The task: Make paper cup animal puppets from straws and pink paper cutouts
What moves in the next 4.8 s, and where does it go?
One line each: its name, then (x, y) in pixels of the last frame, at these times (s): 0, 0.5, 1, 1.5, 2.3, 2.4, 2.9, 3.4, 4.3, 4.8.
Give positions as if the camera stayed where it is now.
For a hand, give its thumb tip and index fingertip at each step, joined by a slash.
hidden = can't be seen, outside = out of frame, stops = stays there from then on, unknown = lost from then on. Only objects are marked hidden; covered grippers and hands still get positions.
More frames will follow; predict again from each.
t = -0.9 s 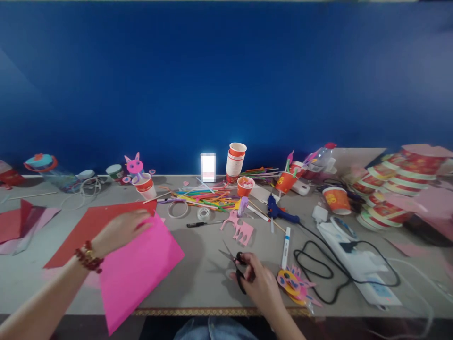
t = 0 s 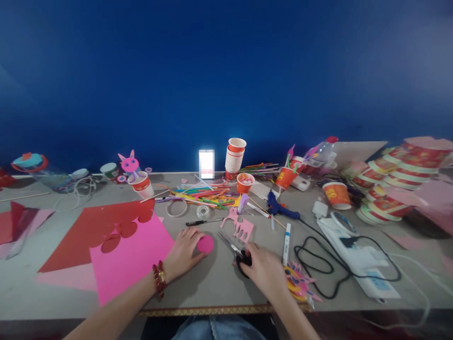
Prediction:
white marker with blue tip: (286, 245) (286, 245) (286, 245) (286, 245) (286, 245) (286, 245) (286, 245) (286, 245) (286, 245) (304, 256)
left hand: (207, 252)/(208, 238) (207, 247)/(207, 235) (189, 202)/(191, 203) (167, 193)/(172, 193) (196, 192)/(198, 192) (199, 193)/(201, 190) (196, 191)/(199, 188) (193, 193)/(197, 190) (263, 243)/(273, 245) (292, 247)/(296, 248)
right hand: (242, 259)/(247, 256) (228, 261)/(232, 260) (206, 238)/(210, 245) (213, 241)/(219, 253) (211, 240)/(218, 252) (208, 241)/(216, 254) (203, 248)/(214, 260) (205, 248)/(214, 261) (205, 282)/(215, 287) (212, 287)/(220, 291)

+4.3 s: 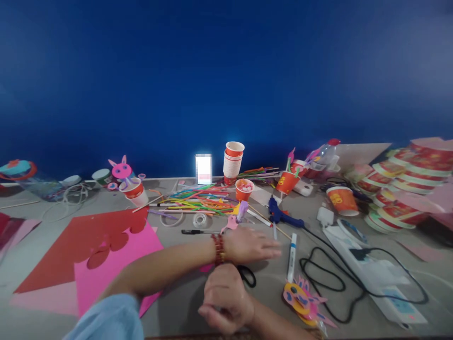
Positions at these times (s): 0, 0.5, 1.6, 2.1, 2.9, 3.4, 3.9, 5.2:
small pink paper circle: (206, 268) (206, 268) (206, 268) (206, 268) (212, 261) stops
white marker with blue tip: (292, 259) (312, 271) (231, 248) (246, 278) (245, 271) (233, 255) (231, 258) (230, 259)
small white marker cap: (294, 238) hidden (206, 262) (194, 284) (205, 290) stops
left hand: (264, 255)/(276, 258) (298, 262)/(302, 261) (208, 263)/(205, 273) (192, 282)/(197, 279) (205, 292)/(208, 287) (207, 296)/(207, 290) stops
right hand: (198, 307)/(210, 312) (206, 315)/(216, 317) (215, 245)/(216, 257) (232, 261)/(224, 257) (224, 262)/(216, 260) (219, 253)/(221, 259) stops

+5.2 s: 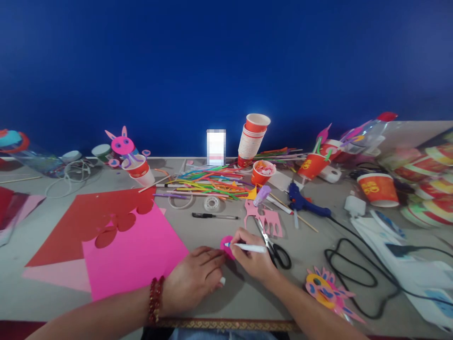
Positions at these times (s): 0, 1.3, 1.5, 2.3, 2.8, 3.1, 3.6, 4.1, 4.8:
white marker with blue tip: (247, 247) (247, 246) (247, 246) (259, 244) stops
right hand: (234, 243)/(235, 250) (235, 241)/(236, 248) (235, 241)/(236, 249) (244, 240)/(246, 247) (242, 240)/(244, 246) (243, 241)/(244, 247) (242, 242)/(244, 248) (244, 244)/(246, 250) (246, 240)/(249, 247)

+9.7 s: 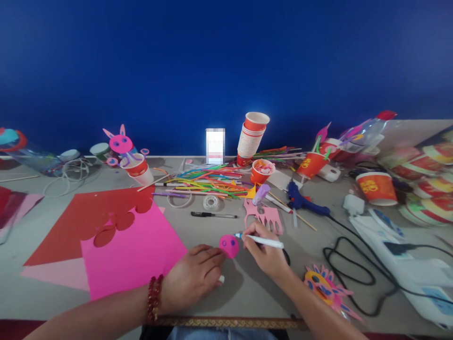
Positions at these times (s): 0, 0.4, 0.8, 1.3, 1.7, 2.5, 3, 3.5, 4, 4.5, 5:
white marker with blue tip: (260, 240) (248, 246) (247, 249) (245, 248) (247, 248) (246, 247) (247, 247) (252, 246) (258, 247) (259, 243) (256, 244)
right hand: (244, 235)/(246, 242) (233, 241)/(236, 249) (233, 244)/(235, 251) (234, 244)/(235, 251) (233, 242)/(235, 250) (234, 242)/(236, 250) (234, 242)/(236, 251) (237, 239)/(238, 246) (240, 238)/(242, 245) (245, 238)/(247, 247) (241, 238)/(244, 247)

